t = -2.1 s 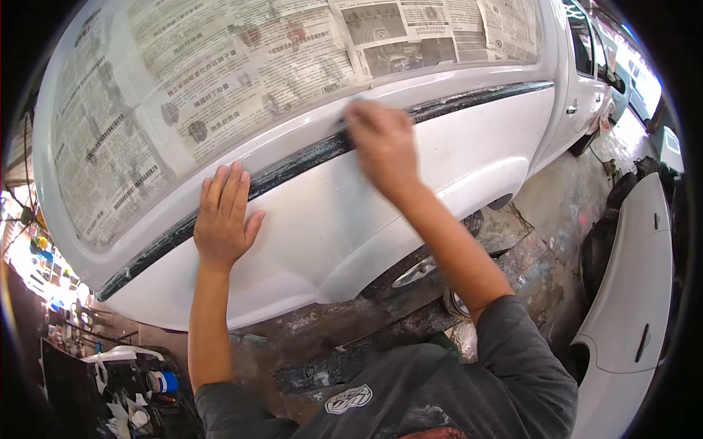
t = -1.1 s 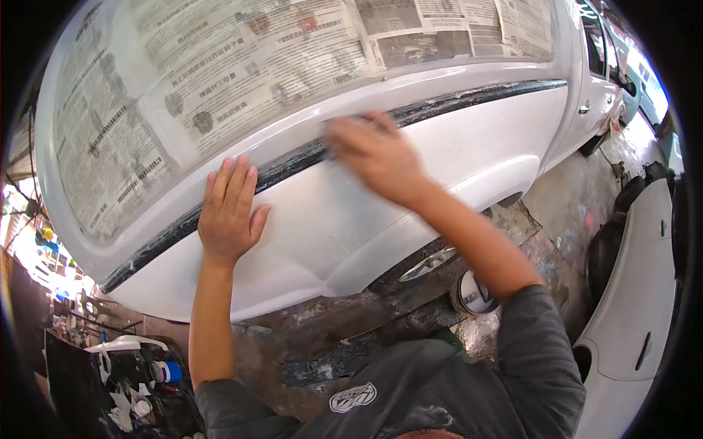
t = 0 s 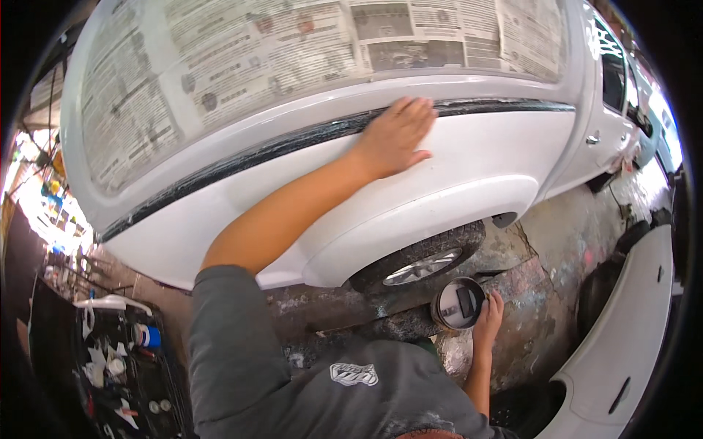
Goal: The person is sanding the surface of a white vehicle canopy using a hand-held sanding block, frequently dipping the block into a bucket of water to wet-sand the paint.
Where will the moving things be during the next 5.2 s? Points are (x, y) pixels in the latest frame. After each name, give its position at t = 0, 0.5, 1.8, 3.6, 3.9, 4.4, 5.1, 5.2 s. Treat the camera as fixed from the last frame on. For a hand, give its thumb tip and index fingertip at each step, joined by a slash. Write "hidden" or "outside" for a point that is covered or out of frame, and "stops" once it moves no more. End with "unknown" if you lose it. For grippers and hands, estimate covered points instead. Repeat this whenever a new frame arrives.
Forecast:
yellow sanding block wrapped in dark sandpaper: (491, 296) (482, 270) (340, 123) (435, 322) (445, 321) (427, 309) (510, 277) (515, 275)
grey water bucket: (459, 304) (459, 304) (459, 304) (430, 314) (457, 304) (458, 308) (534, 273) (541, 269)
left hand: (427, 157)/(433, 114) (318, 179)/(298, 136) (251, 197)/(232, 172) (438, 324)/(431, 320) (446, 322)/(437, 327) (428, 311)/(417, 315) (515, 279)/(507, 283) (518, 278)/(511, 278)
right hand: (486, 302)/(488, 291) (477, 267)/(475, 258) (336, 137)/(355, 129) (516, 379)/(517, 377) (475, 313)/(477, 308) (473, 312)/(472, 309) (545, 272)/(543, 267) (547, 268)/(546, 260)

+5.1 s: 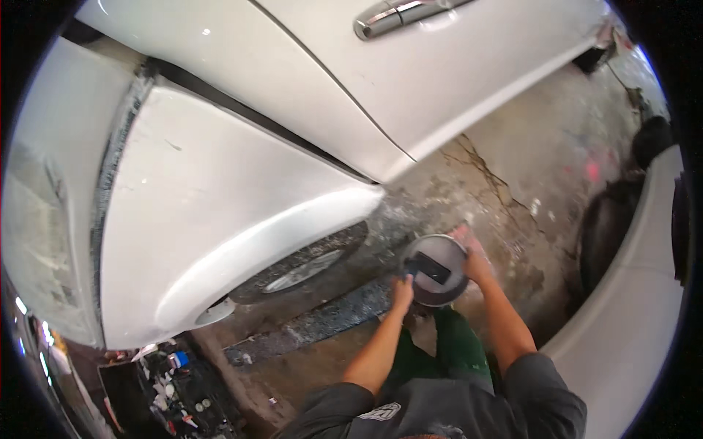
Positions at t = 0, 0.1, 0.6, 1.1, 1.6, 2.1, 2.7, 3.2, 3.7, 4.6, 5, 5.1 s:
grey water bucket: (436, 270) (451, 263) stops
left hand: (413, 273)/(408, 273) (419, 270)/(414, 267) (433, 287)/(434, 271) (438, 293)/(429, 270) (85, 118)/(105, 52) (105, 139)/(133, 88) (62, 115)/(106, 45) (93, 129)/(136, 65) (85, 123)/(126, 60) (428, 261)/(422, 262) stops
right hand: (470, 260)/(471, 246) (474, 251)/(475, 235) (451, 281)/(448, 276) (440, 275)/(441, 271) (446, 280)/(446, 269) (448, 280)/(448, 268) (449, 281)/(448, 270) (449, 278)/(448, 270) (448, 280)/(447, 269) (449, 256)/(450, 248) (440, 256)/(441, 253) (442, 256)/(444, 250)

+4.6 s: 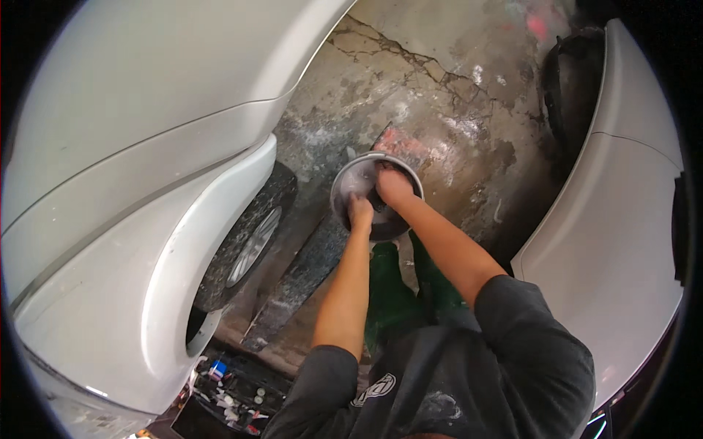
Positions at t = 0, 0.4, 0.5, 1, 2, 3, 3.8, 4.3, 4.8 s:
yellow sanding block wrapped in dark sandpaper: hidden hidden hidden (337, 228) (295, 229) hidden hidden hidden hidden
left hand: (364, 189)/(360, 190) (359, 183)/(364, 184) (362, 188)/(358, 185) (328, 233)/(297, 205) (325, 278)/(269, 222) unknown
right hand: (383, 178)/(381, 165) (375, 178)/(376, 173) (377, 179)/(377, 169) (372, 238)/(347, 211) (308, 277)/(289, 212) unknown

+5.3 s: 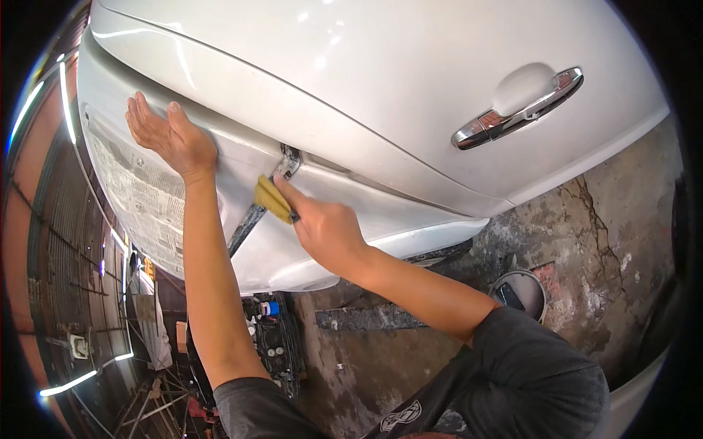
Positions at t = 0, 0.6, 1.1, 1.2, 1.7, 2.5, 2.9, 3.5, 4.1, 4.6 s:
yellow sanding block wrapped in dark sandpaper: (275, 200) (272, 171) (390, 253) (454, 263) (580, 322) (357, 238) (272, 160) (278, 172) (170, 133) (246, 165)
left hand: (178, 102)/(142, 91) (178, 102)/(142, 92) (204, 97)/(150, 98) (227, 105)/(167, 107) (330, 157)/(270, 146) (361, 228)/(365, 223) (268, 150)/(262, 166) (265, 150)/(260, 171) (176, 102)/(169, 130) (243, 142)/(230, 165)
right hand: (298, 216)/(284, 175) (291, 193)/(285, 154) (412, 267)/(393, 239) (470, 278)/(459, 255) (574, 337)/(582, 320) (544, 279)/(532, 255) (601, 278)/(602, 262) (590, 253)/(588, 241) (584, 258)/(581, 248) (583, 266)/(579, 258)

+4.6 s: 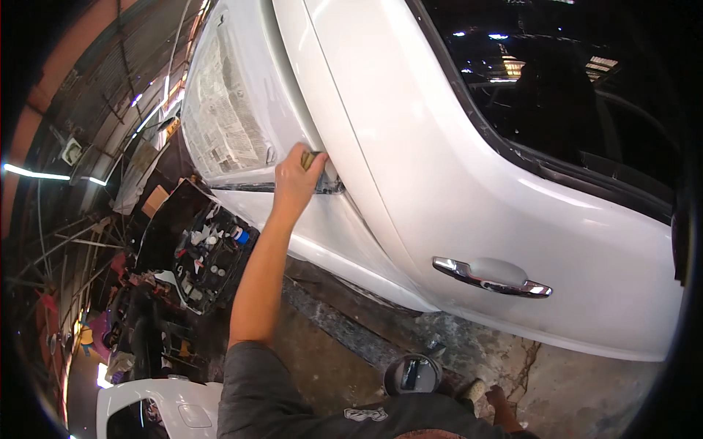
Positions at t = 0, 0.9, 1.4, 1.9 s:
yellow sanding block wrapped in dark sandpaper: (312, 164) (305, 133) (339, 257) (321, 376)
left hand: (321, 148)/(302, 153) (319, 121)/(301, 131) (344, 248)/(335, 259) (327, 374)/(326, 379)
right hand: (483, 399)/(486, 391) (488, 397)/(493, 389) (430, 339)/(432, 323) (285, 101)/(316, 65)

